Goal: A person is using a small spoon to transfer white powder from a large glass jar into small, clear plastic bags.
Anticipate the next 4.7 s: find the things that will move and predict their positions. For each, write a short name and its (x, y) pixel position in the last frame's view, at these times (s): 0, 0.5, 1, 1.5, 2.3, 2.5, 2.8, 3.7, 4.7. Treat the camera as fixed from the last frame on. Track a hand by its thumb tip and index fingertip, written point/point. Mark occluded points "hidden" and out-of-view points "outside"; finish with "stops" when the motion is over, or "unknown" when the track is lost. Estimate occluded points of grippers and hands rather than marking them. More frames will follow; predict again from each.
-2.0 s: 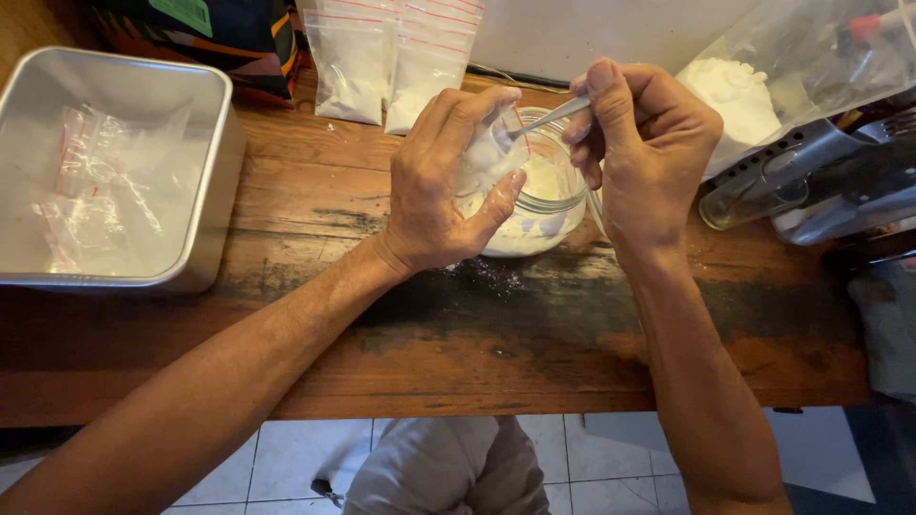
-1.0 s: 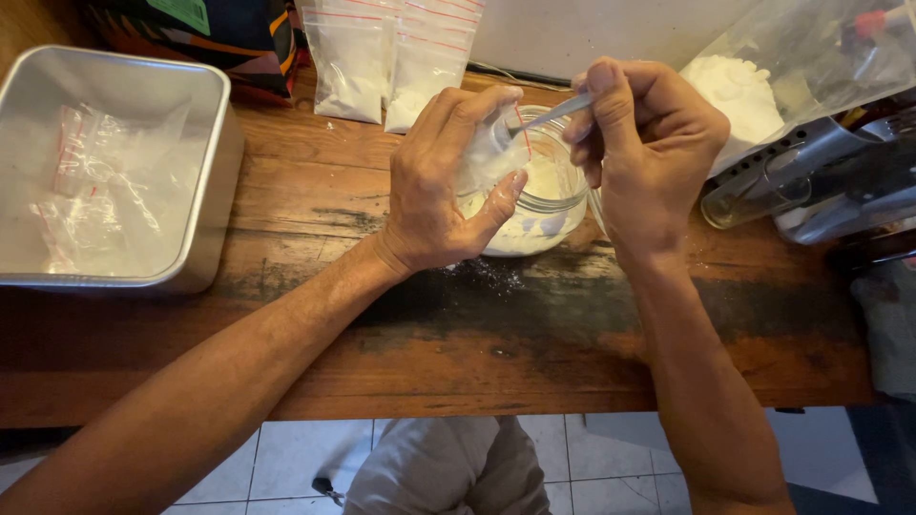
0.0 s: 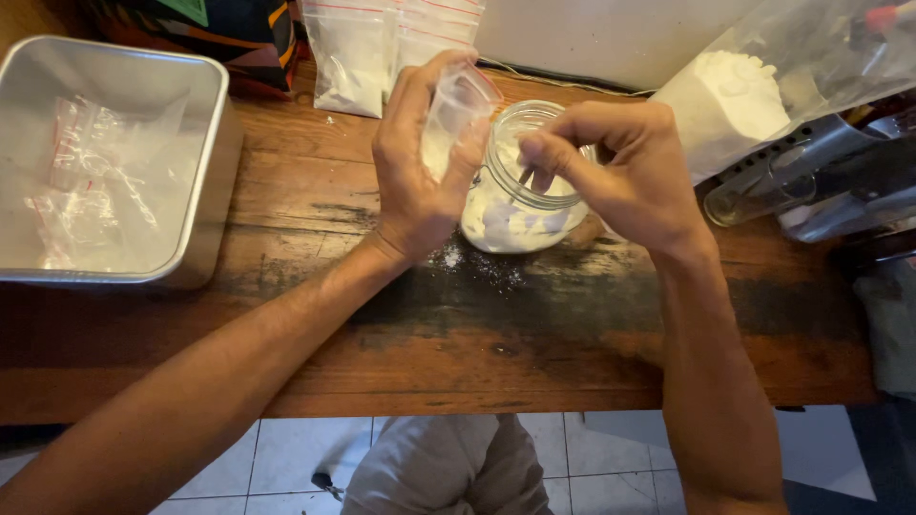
small metal spoon: (531, 169) (591, 102) (564, 106) (559, 110) (559, 111) (559, 111) (560, 112) (559, 110) (590, 93)
small clear zip bag with white powder: (455, 119) (487, 140) (489, 146) (491, 147) (491, 148) (491, 148) (492, 149) (491, 149) (439, 117)
left hand: (481, 121)/(471, 57) (515, 157)/(507, 83) (522, 163)/(516, 90) (523, 166)/(517, 87) (524, 168)/(519, 93) (523, 169)/(518, 94) (524, 168)/(519, 93) (525, 170)/(519, 97) (465, 107)/(458, 57)
right hand: (520, 145)/(529, 165) (654, 34)/(624, 68) (632, 48)/(596, 81) (612, 57)/(585, 87) (610, 54)/(585, 87) (612, 54)/(587, 87) (610, 54)/(587, 84) (612, 53)/(587, 85) (675, 32)/(642, 71)

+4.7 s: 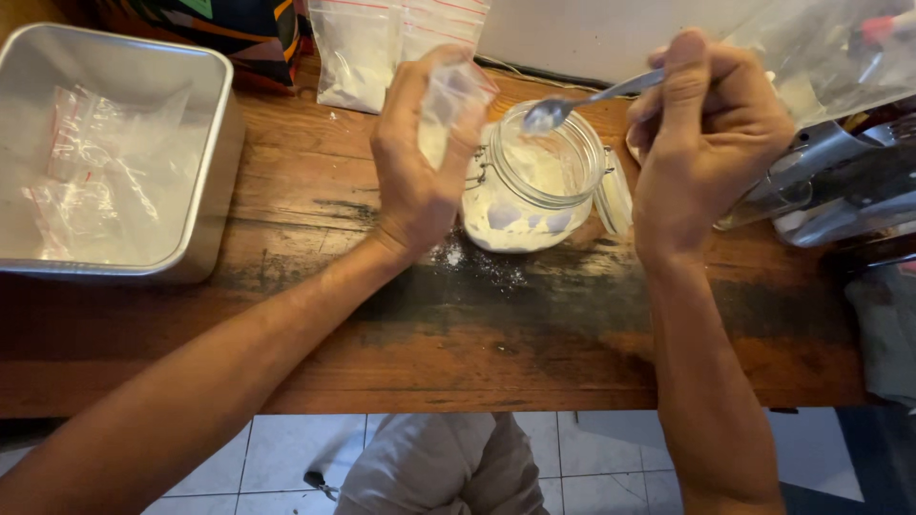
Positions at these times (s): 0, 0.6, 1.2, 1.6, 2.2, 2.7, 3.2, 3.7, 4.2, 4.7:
small metal spoon: (601, 94) (569, 150) (539, 145) (549, 151) (609, 110) (566, 99) (561, 101) (531, 145) (567, 128) (582, 109)
small clear zip bag with white powder: (449, 114) (495, 141) (493, 142) (494, 143) (497, 146) (498, 146) (497, 145) (481, 130) (490, 139) (497, 139)
left hand: (477, 105)/(470, 55) (522, 154)/(520, 86) (522, 155)/(517, 86) (523, 157)/(519, 87) (525, 163)/(524, 90) (527, 162)/(523, 89) (528, 159)/(522, 89) (507, 137)/(498, 68) (519, 149)/(514, 82) (522, 153)/(519, 82)
right hand: (688, 36)/(653, 74) (601, 68)/(587, 113) (542, 105)/(541, 121) (560, 96)/(552, 134) (674, 39)/(648, 83) (610, 64)/(604, 73) (608, 74)/(600, 77) (544, 113)/(541, 131) (611, 77)/(593, 97) (637, 55)/(608, 82)

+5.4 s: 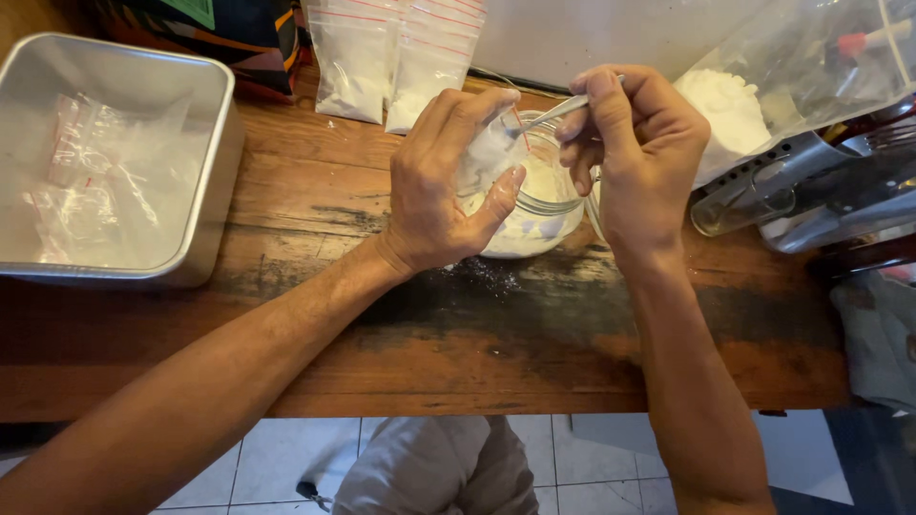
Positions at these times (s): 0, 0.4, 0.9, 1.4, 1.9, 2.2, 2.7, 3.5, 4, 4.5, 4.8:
small metal spoon: (554, 113) (552, 115) (550, 117) (549, 117) (550, 116) (549, 115) (588, 103) (553, 147) (601, 100) (562, 114) (559, 115)
small clear zip bag with white powder: (490, 152) (491, 152) (490, 152) (491, 152) (492, 152) (491, 151) (413, 108) (479, 142) (486, 149) stops
left hand: (519, 167)/(515, 97) (521, 168)/(514, 97) (518, 169)/(514, 98) (519, 172)/(516, 99) (520, 170)/(515, 97) (521, 171)/(514, 100) (415, 89)/(433, 70) (501, 157)/(500, 89) (515, 166)/(509, 97) (521, 171)/(515, 99) (522, 172)/(516, 99)
right hand: (598, 73)/(578, 93) (591, 79)/(574, 96) (594, 78)/(572, 96) (591, 79)/(575, 98) (588, 80)/(574, 96) (591, 80)/(572, 94) (672, 56)/(644, 77) (586, 88)/(569, 115) (686, 53)/(656, 76) (617, 68)/(594, 86) (608, 72)/(591, 90)

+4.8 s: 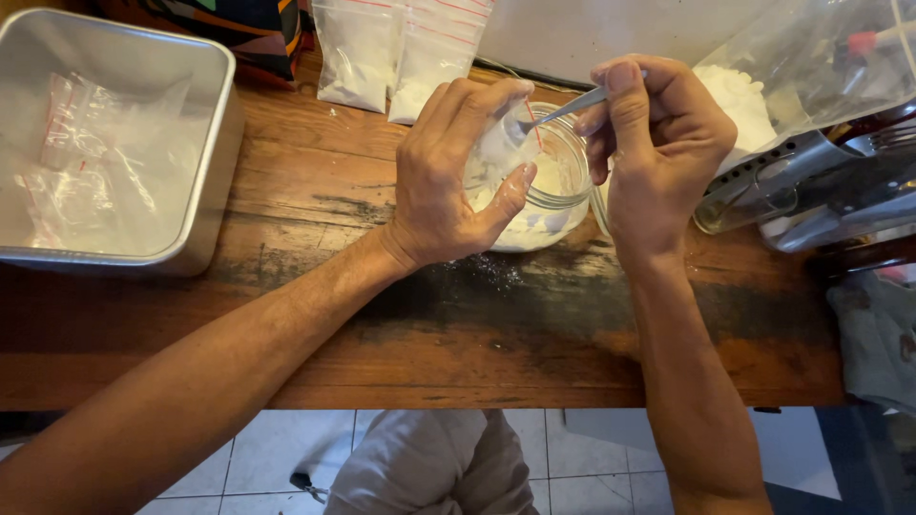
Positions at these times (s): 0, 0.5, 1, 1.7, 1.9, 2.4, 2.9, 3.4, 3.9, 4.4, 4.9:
small metal spoon: (570, 107) (569, 108) (569, 108) (597, 96) (531, 145) (562, 143) (617, 93) (570, 106) (567, 106) (568, 106) (601, 90)
small clear zip bag with white powder: (501, 145) (501, 145) (501, 145) (440, 106) (438, 107) (490, 135) (494, 140) (499, 145) (499, 145) (498, 145) (479, 131)
left hand: (532, 164)/(528, 89) (533, 165)/(529, 89) (532, 166)/(529, 89) (467, 94)/(458, 57) (460, 93)/(458, 59) (517, 150)/(515, 83) (523, 160)/(518, 88) (529, 162)/(524, 93) (527, 164)/(524, 89) (527, 163)/(524, 91) (510, 137)/(500, 75)
right hand: (621, 64)/(603, 82) (622, 65)/(598, 83) (622, 65)/(598, 83) (684, 48)/(659, 68) (553, 101)/(546, 125) (588, 80)/(575, 114) (709, 43)/(665, 73) (631, 60)/(604, 81) (620, 62)/(603, 81) (621, 61)/(598, 79) (692, 50)/(657, 66)

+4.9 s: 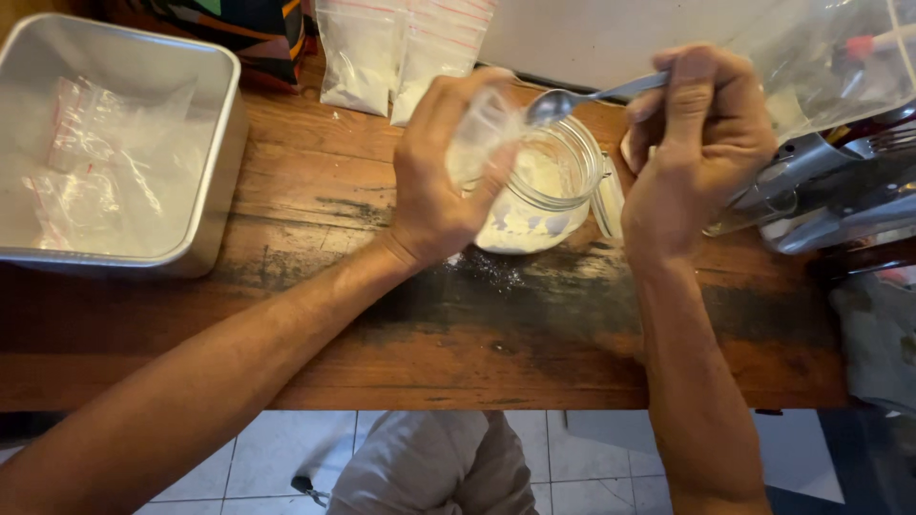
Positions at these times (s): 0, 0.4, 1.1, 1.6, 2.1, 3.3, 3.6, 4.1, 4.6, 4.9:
small metal spoon: (601, 94) (542, 146) stops
small clear zip bag with white powder: (481, 134) (440, 110) (442, 85) (510, 115) (534, 115) outside (451, 38) (366, 55) stops
left hand: (512, 141)/(502, 80) (442, 84)/(470, 57) (461, 67)/(499, 27) (540, 139)/(604, 42) (563, 139)/(551, 116) outside/(446, 26) (459, 12)/outside (426, 55)/(429, 50) (417, 59)/(427, 46) outside
right hand: (691, 55)/(656, 70) (563, 102)/(561, 120) (610, 69)/(605, 61) (571, 116)/(581, 88) (636, 80)/(622, 92) (663, 68)/outside (635, 75)/(647, 37) (615, 105)/(620, 74) (614, 102)/(619, 74) (625, 97)/(626, 69)

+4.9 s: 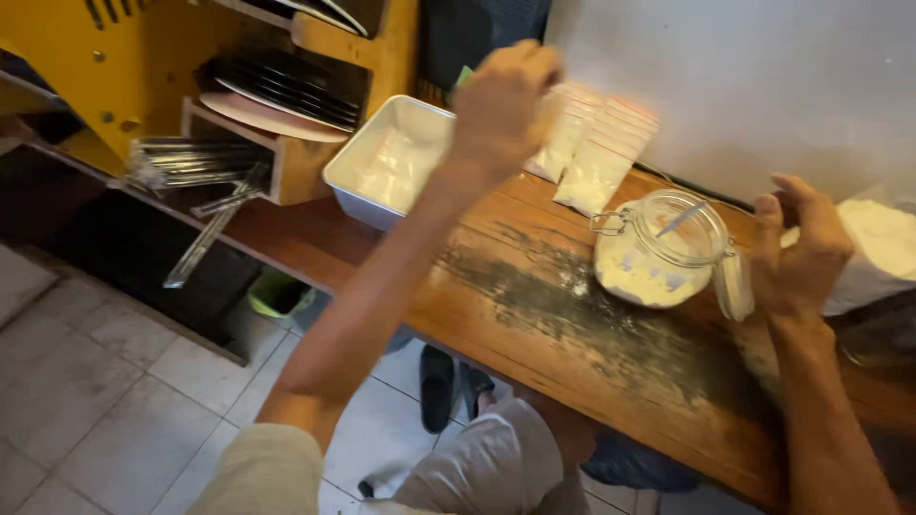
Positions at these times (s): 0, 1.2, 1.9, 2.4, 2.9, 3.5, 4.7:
small empty clear zip bag: hidden (704, 147) (750, 177) (794, 176) (790, 178) (787, 178) (727, 202)
left hand: (555, 97)/(552, 89) (707, 98)/(730, 84) (731, 181)/(731, 134) (743, 223)/(760, 198) (745, 216)/(752, 200) (735, 207)/(736, 198) (739, 206)/(731, 209)
right hand: (770, 201)/(775, 181) (801, 210)/(820, 178) (732, 210)/(764, 187) (783, 201)/(840, 178) (773, 205)/(837, 179) (768, 205)/(837, 179) (739, 218)/(741, 203)

